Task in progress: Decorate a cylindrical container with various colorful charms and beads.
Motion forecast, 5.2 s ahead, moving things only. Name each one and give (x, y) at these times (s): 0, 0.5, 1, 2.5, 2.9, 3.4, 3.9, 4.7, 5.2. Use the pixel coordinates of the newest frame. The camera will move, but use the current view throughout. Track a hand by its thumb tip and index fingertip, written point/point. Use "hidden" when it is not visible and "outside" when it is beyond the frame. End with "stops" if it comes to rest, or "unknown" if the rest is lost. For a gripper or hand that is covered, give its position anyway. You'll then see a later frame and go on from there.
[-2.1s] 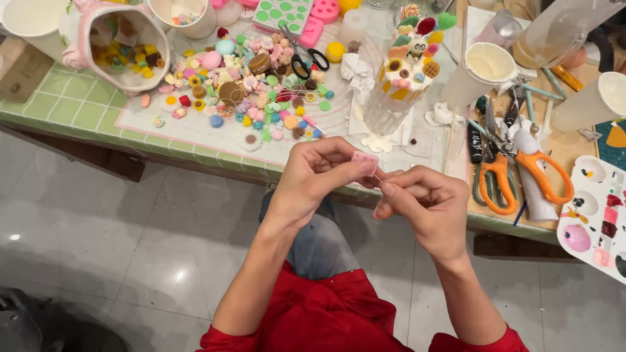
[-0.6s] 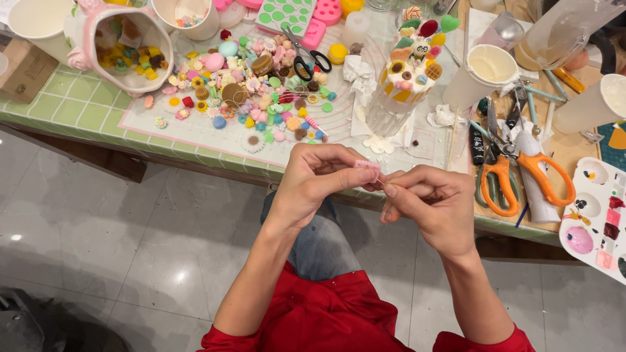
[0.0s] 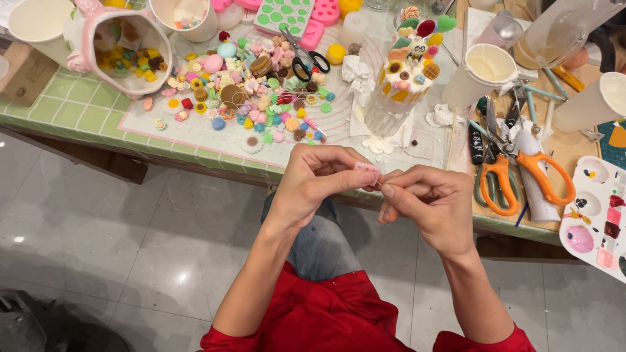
small pink wafer charm on a pin: (368, 171) (369, 173) (370, 174) (380, 134) (373, 38) (383, 49) (392, 50) (438, 104) (489, 144)
orange-handled scissors: (517, 167) (517, 167) (517, 167) (517, 167) (511, 168) (503, 170) (499, 169) (458, 206) (477, 202)
left hand: (362, 176)/(368, 171) (364, 179)/(371, 173) (366, 180)/(373, 176) (375, 136)/(383, 131) (376, 35)/(378, 35) (389, 46)/(383, 47) (395, 50)/(390, 48) (434, 102)/(432, 101) (489, 150)/(487, 148)
right hand: (390, 188)/(386, 187) (389, 189)/(386, 189) (389, 190)/(385, 190) (404, 168)/(393, 158) (531, 169)/(547, 154) (501, 179)/(533, 159) (493, 187)/(520, 159) (472, 197)/(439, 188) (489, 184)/(453, 192)

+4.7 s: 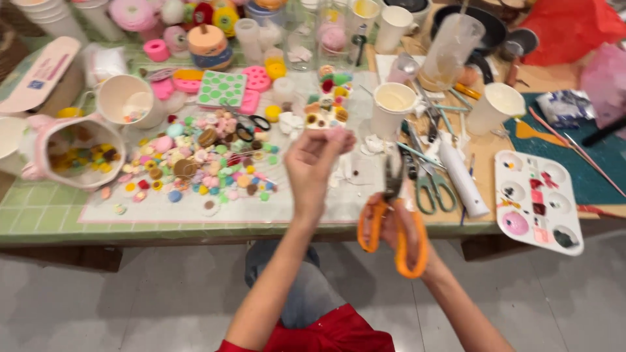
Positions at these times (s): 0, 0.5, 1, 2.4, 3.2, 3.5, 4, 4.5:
small pink wafer charm on a pin: (342, 137) (400, 159) (399, 158) (400, 155) (279, 100) (295, 99) (301, 105) (300, 107)
orange-handled scissors: (393, 215) (411, 207) (415, 206) (409, 207) (439, 174) (436, 175) (433, 176) (431, 178)
left hand: (338, 137)/(338, 136) (401, 163)/(400, 162) (401, 162)/(401, 160) (399, 160)/(402, 155) (275, 100)/(279, 99) (295, 98)/(292, 100) (300, 105)/(295, 106) (299, 108)/(294, 108)
right hand: (399, 205)/(374, 204) (411, 191)/(388, 204) (416, 190)/(397, 202) (413, 190)/(392, 204) (439, 186)/(460, 158) (429, 176)/(456, 161) (427, 175)/(452, 158) (423, 176)/(446, 161)

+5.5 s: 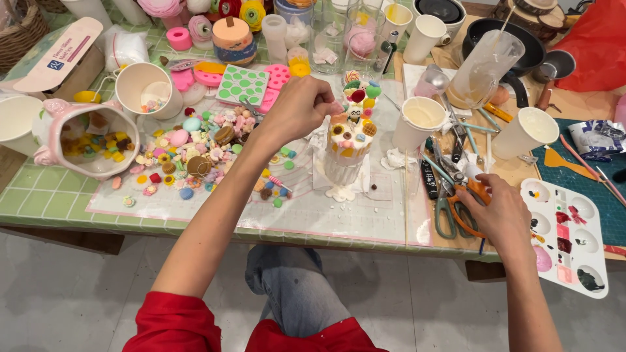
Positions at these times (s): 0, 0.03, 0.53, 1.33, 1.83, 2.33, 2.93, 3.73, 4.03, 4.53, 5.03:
left hand: (338, 107)/(329, 106) (337, 107)/(329, 106) (338, 109)/(330, 106) (334, 108)/(333, 109) (335, 110)/(333, 111) (330, 110)/(333, 109) (327, 113)/(331, 110) (329, 109)/(329, 107) (330, 109)/(330, 108) (329, 110)/(329, 106) (310, 117)/(317, 110)
right hand: (457, 193)/(481, 181) (457, 193)/(481, 181) (457, 193)/(480, 183) (368, 178)/(387, 147) (343, 164)/(381, 115) (333, 157)/(367, 111) (332, 157)/(364, 113) (332, 157)/(364, 113) (331, 157)/(363, 114) (331, 158)/(364, 114) (333, 159)/(375, 109)

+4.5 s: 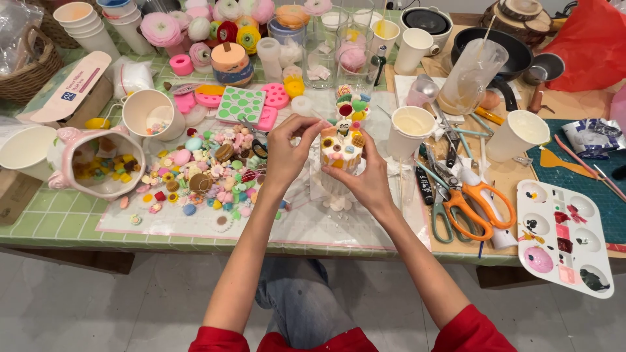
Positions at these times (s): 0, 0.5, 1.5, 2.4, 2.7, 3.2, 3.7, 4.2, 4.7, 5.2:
left hand: (319, 125)/(319, 122) (303, 133)/(310, 126) (306, 123)/(305, 121) (285, 187)/(282, 182) (289, 142)/(287, 137) (318, 123)/(317, 120) (314, 122)/(315, 120) (320, 122)/(311, 124) (320, 121)/(316, 113) (318, 123)/(315, 116)
right hand: (325, 170)/(354, 127) (326, 172)/(364, 122) (335, 178)/(377, 131) (391, 211)/(406, 188) (388, 212)/(403, 189) (362, 206)/(393, 164) (315, 179)/(366, 126) (318, 168)/(356, 130) stops

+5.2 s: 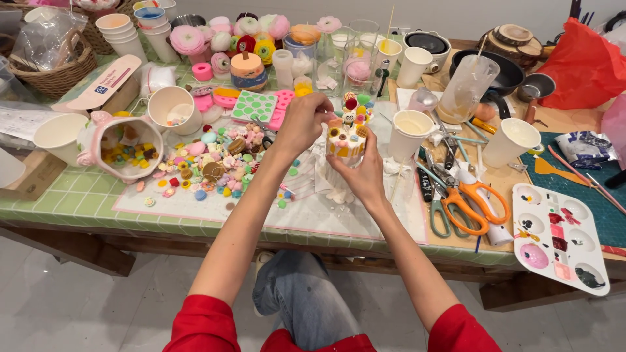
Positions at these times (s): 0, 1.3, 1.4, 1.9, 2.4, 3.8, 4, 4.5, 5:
small pink wafer charm on a pin: (331, 116) (310, 103) (316, 113) (339, 128) (342, 131) (330, 113) stops
left hand: (330, 117)/(328, 110) (306, 99)/(305, 95) (312, 109)/(311, 104) (332, 126)/(332, 119) (337, 134)/(339, 129) (325, 107)/(328, 105) (327, 110)/(327, 107) (330, 113)/(328, 112) (330, 114)/(328, 113)
right hand: (329, 157)/(363, 125) (337, 153)/(378, 120) (351, 144)/(375, 121) (349, 142)/(349, 139) (363, 138)/(349, 141) (343, 166)/(373, 135) (337, 166)/(370, 133) (328, 164)/(363, 126) (330, 161)/(360, 130)

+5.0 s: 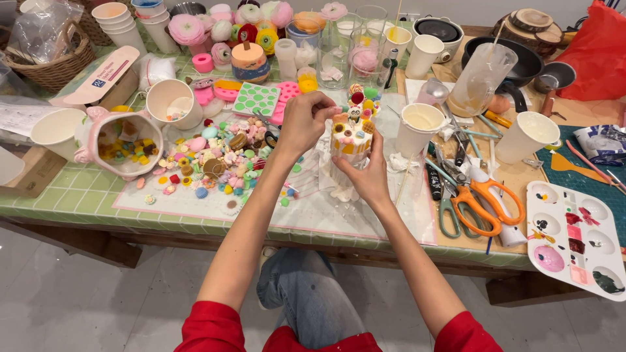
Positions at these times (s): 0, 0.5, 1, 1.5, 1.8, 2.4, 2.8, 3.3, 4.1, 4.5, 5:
small pink wafer charm on a pin: (336, 110) (336, 112) (334, 111) (335, 112) (336, 111) (335, 113) (335, 113) (335, 113) (336, 118) (341, 123) (342, 120)
left hand: (334, 108)/(332, 107) (334, 110)/(333, 108) (325, 108)/(327, 99) (327, 110)/(334, 105) (325, 111)/(335, 105) (320, 106)/(326, 94) (309, 130)/(311, 113) (292, 162)/(288, 142) (362, 164)/(319, 108) (363, 171)/(328, 110) (364, 169)/(332, 108)
right hand: (334, 158)/(366, 124) (335, 158)/(366, 124) (333, 158)/(366, 124) (333, 158)/(366, 124) (334, 158)/(367, 124) (334, 158)/(367, 124) (336, 164)/(375, 125) (375, 182)/(395, 158) (401, 202)/(416, 182) stops

